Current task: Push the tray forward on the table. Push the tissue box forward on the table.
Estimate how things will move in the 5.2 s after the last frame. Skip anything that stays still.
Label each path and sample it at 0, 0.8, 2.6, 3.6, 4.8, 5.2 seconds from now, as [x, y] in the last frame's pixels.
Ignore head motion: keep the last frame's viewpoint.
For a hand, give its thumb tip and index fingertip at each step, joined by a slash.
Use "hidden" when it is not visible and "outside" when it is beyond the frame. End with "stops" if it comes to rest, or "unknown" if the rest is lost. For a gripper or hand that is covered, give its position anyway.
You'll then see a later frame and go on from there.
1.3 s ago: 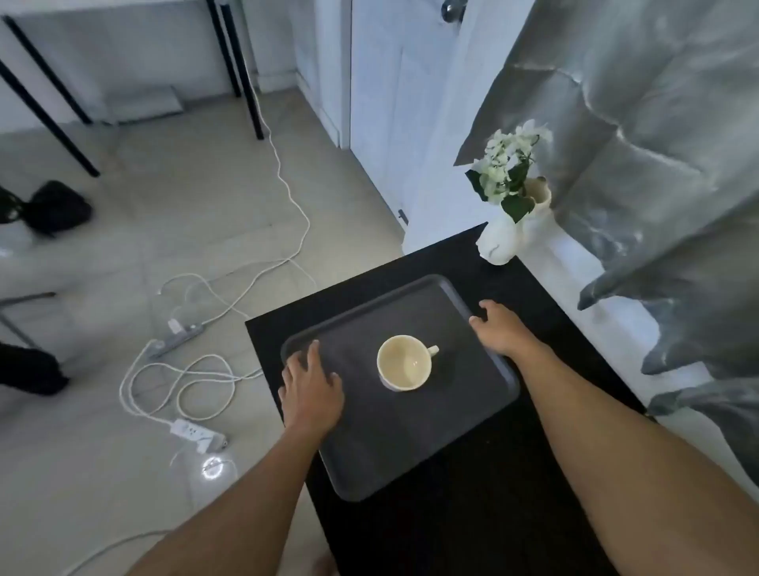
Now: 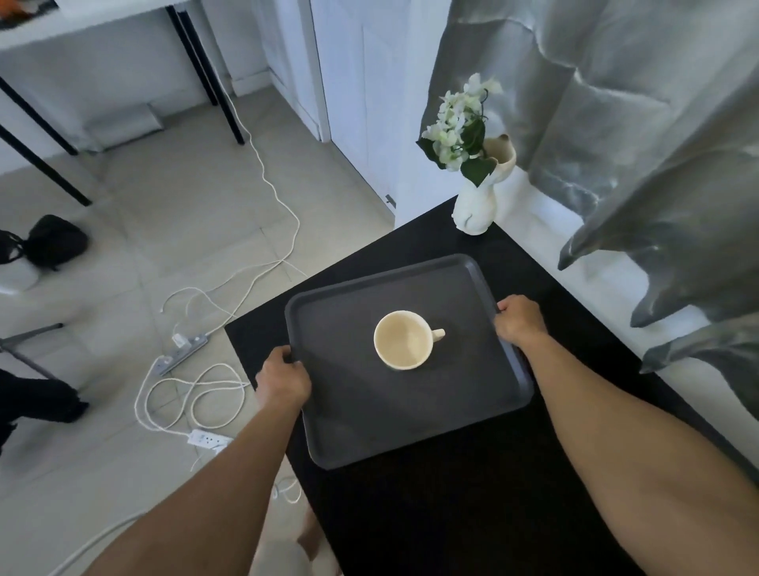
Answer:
dark gray tray: [407, 359] [483, 350] [512, 327] stops
cream cup: [404, 340] [494, 333] [525, 318] stops
left hand: [292, 364]/[288, 349] [404, 275]/[410, 267] [471, 239]/[472, 244] outside/[747, 510] outside outside
right hand: [502, 320]/[499, 324] [593, 407]/[587, 410] [604, 406]/[594, 412] outside outside outside

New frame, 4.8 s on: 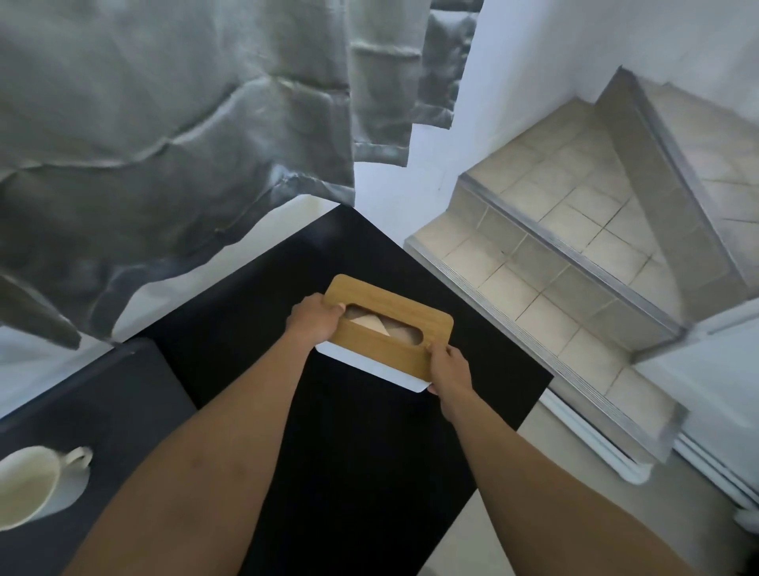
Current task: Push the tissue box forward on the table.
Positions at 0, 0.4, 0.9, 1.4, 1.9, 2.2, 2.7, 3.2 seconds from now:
white tissue box with wooden lid: [383, 331] [359, 316] [293, 311] [253, 297] [235, 281] [232, 278] stops
left hand: [341, 303]/[329, 308] [310, 303]/[292, 306] [239, 322]/[219, 334] [201, 321]/[185, 334] [185, 304]/[163, 314] [180, 296]/[165, 309] [175, 291]/[165, 307] [180, 297]/[166, 308]
right hand: [433, 345]/[440, 346] [413, 307]/[416, 309] [340, 281]/[344, 281] [288, 258]/[292, 264] [264, 240]/[272, 248] [268, 239]/[271, 250] [268, 237]/[268, 248] [261, 242]/[274, 252]

